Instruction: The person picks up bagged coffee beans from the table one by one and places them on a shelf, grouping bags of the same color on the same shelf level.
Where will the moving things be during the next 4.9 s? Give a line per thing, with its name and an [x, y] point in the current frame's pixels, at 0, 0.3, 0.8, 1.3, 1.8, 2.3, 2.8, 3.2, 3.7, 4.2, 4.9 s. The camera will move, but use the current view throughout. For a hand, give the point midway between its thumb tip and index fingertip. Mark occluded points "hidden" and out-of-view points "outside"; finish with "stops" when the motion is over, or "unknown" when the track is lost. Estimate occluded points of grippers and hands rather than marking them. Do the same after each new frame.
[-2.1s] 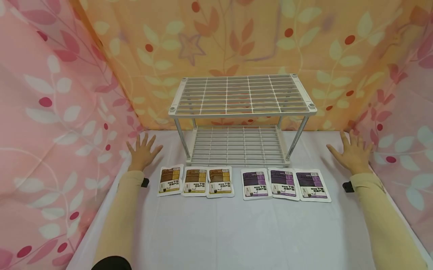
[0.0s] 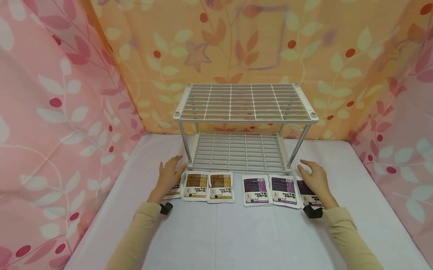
brown and yellow coffee bag: [221, 187] [221, 187] [221, 187] [221, 187] [221, 187] [221, 187] [221, 187] [221, 187] [222, 187] [225, 182] [235, 174]
left hand: [182, 161] [185, 163] [192, 167] [197, 173] [202, 178] [207, 183] [210, 185] [213, 186] [215, 186] [220, 184] [227, 181]
right hand: [301, 164] [298, 166] [292, 167] [282, 170] [268, 172] [254, 177] [239, 183] [233, 187] [230, 189] [232, 186] [241, 180]

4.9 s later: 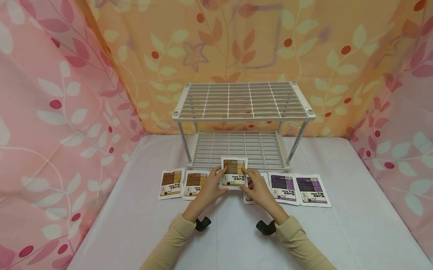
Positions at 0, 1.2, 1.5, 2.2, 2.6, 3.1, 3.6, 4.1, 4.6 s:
brown and yellow coffee bag: [234, 173] [249, 158] [254, 155] [264, 148] [269, 141] [275, 133] [278, 127] [280, 122] [282, 117]
left hand: [227, 179] [241, 165] [245, 163] [254, 157] [258, 153] [264, 148] [267, 142] [270, 138] [273, 132]
right hand: [241, 178] [256, 166] [261, 163] [273, 158] [277, 155] [284, 150] [289, 144] [292, 137] [293, 131]

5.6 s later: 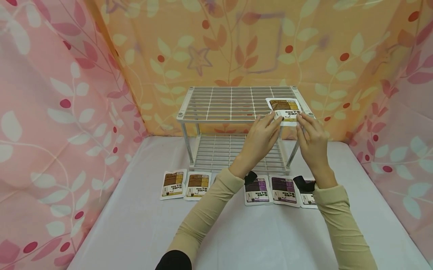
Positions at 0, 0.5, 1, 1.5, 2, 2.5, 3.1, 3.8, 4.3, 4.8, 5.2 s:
right hand: [298, 120] [298, 116] [299, 113] [299, 113] [296, 114] [291, 118] [285, 128] [280, 136] [271, 143] [260, 149] [251, 154]

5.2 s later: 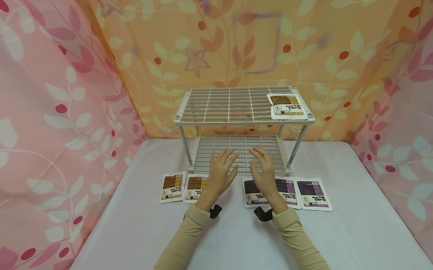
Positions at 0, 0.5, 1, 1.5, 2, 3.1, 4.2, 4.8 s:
brown and yellow coffee bag: [197, 188] [197, 188] [197, 188] [197, 188] [197, 188] [198, 188] [202, 188] [206, 184]
left hand: [238, 160] [228, 165] [219, 170] [210, 177] [203, 183] [204, 187] stops
right hand: [250, 156] [240, 162] [233, 170] [225, 177] [217, 184] [208, 192] [211, 190] [216, 188]

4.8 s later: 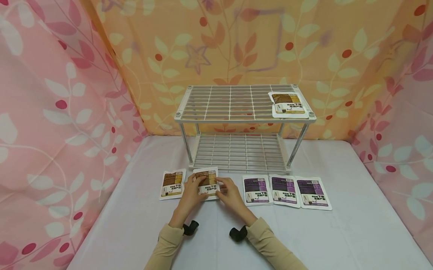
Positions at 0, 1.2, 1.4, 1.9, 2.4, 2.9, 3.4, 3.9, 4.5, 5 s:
brown and yellow coffee bag: [206, 182] [218, 169] [221, 166] [225, 162] [228, 158] [232, 154] [235, 149] [238, 138] [241, 129] [242, 122]
left hand: [205, 187] [214, 173] [216, 171] [220, 168] [223, 165] [227, 165] [230, 159] [233, 151] [235, 144] [236, 136]
right hand: [216, 186] [226, 176] [229, 174] [232, 170] [236, 167] [240, 164] [244, 158] [249, 150] [249, 145] [249, 136]

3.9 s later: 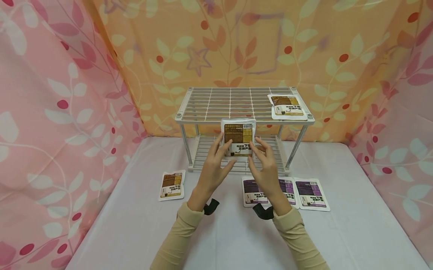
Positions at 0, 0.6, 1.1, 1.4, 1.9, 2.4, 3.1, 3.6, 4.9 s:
brown and yellow coffee bag: [238, 139] [241, 130] [242, 123] [243, 119] [242, 114] [241, 110] stops
left hand: [233, 151] [236, 144] [236, 137] [236, 133] [237, 127] [238, 121] [241, 118] [240, 121] [228, 138]
right hand: [249, 151] [249, 146] [250, 137] [249, 132] [248, 125] [246, 120] [245, 117] [244, 120] [228, 141]

